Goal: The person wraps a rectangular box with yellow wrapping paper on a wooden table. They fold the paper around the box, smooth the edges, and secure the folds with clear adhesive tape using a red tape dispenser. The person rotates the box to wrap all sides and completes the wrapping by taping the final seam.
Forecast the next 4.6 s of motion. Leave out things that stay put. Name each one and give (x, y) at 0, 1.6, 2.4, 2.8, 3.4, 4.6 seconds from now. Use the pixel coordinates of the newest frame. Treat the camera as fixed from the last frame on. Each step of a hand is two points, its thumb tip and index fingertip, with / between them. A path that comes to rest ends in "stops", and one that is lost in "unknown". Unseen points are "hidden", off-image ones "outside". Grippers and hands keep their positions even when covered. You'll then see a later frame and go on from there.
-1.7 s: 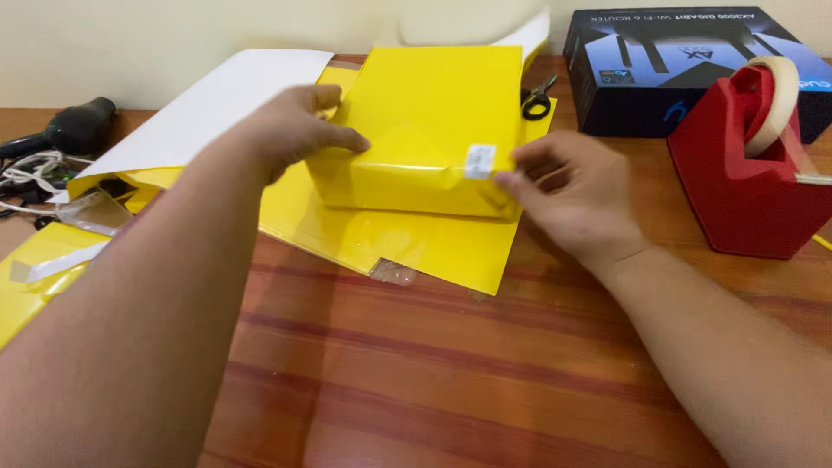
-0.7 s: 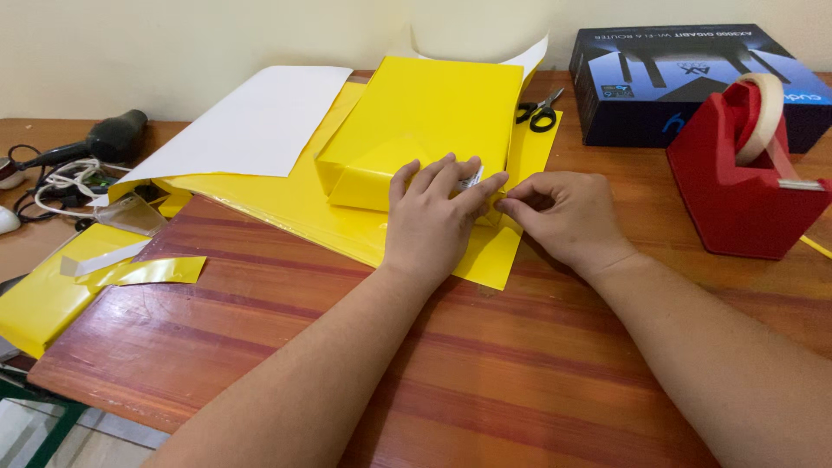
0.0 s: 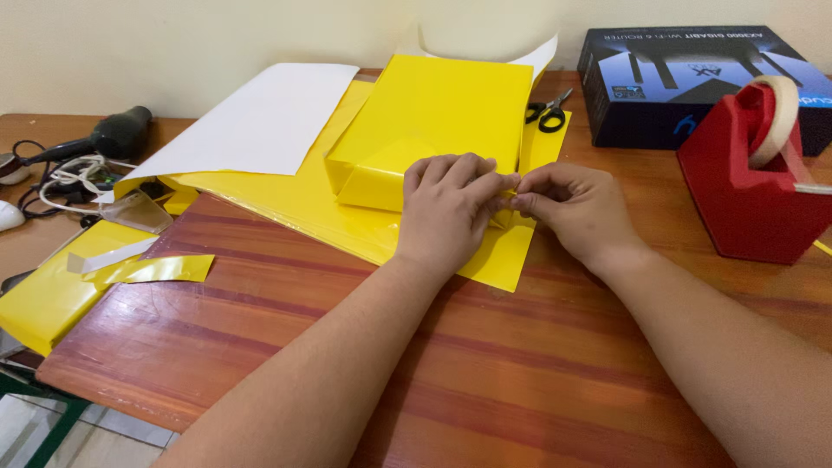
box wrapped in yellow paper: (432, 130) (420, 123) stops
piece of clear tape: hidden hidden hidden hidden (784, 146) (795, 170)
left hand: (493, 202)/(509, 183) (499, 179)/(495, 176) (499, 172)/(501, 166) (504, 167)/(505, 160) (506, 170)/(501, 167) (512, 171)/(504, 166)
right hand: (520, 196)/(520, 189) (748, 112)/(764, 123) (769, 125)/(780, 136) (792, 125)/(808, 151) (796, 148)/(786, 176) (801, 166)/(802, 187)

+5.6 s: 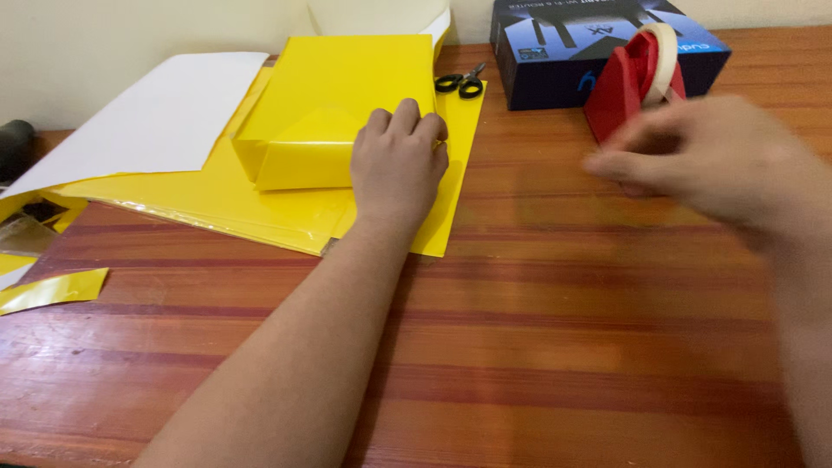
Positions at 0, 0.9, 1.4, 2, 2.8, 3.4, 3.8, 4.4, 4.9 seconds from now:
box wrapped in yellow paper: (343, 110) (344, 111) (347, 112) (346, 113) (347, 111) (345, 110) (339, 110) (348, 113) (407, 123)
left hand: (438, 140)/(435, 138) (434, 154)/(440, 135) (430, 158)/(437, 132) (426, 163)/(434, 131) (427, 161)/(435, 130) (418, 159)/(431, 115) (415, 169)/(418, 106) (247, 112)/(244, 133) (294, 126)/(314, 125)
right hand: (601, 171)/(616, 176) (455, 154)/(457, 139) (445, 154)/(448, 145) (439, 158)/(460, 159) (440, 152)/(449, 148) (434, 157)/(440, 132) (431, 155)/(431, 113) (425, 166)/(433, 133) (509, 88)/(464, 103)

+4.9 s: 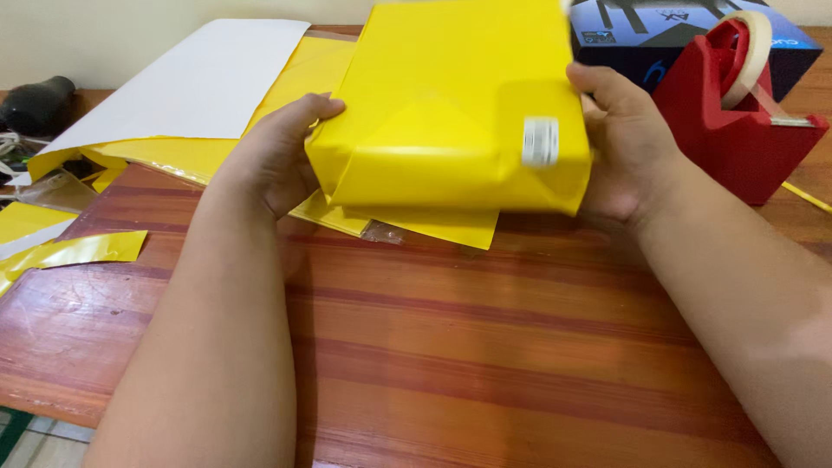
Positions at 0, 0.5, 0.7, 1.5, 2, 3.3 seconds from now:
box wrapped in yellow paper: (455, 107) (483, 118) (513, 91) (391, 109) (379, 104) (333, 100)
left hand: (336, 103)/(356, 105) (286, 59)/(352, 64) (284, 51)/(328, 72) (258, 97)/(229, 65) (441, 156)/(449, 92) (454, 171)/(449, 102)
right hand: (575, 72)/(519, 87) (616, 38)/outside (652, 6)/outside (583, 107)/(601, 64) (591, 93)/(626, 59) (562, 104)/(561, 101)

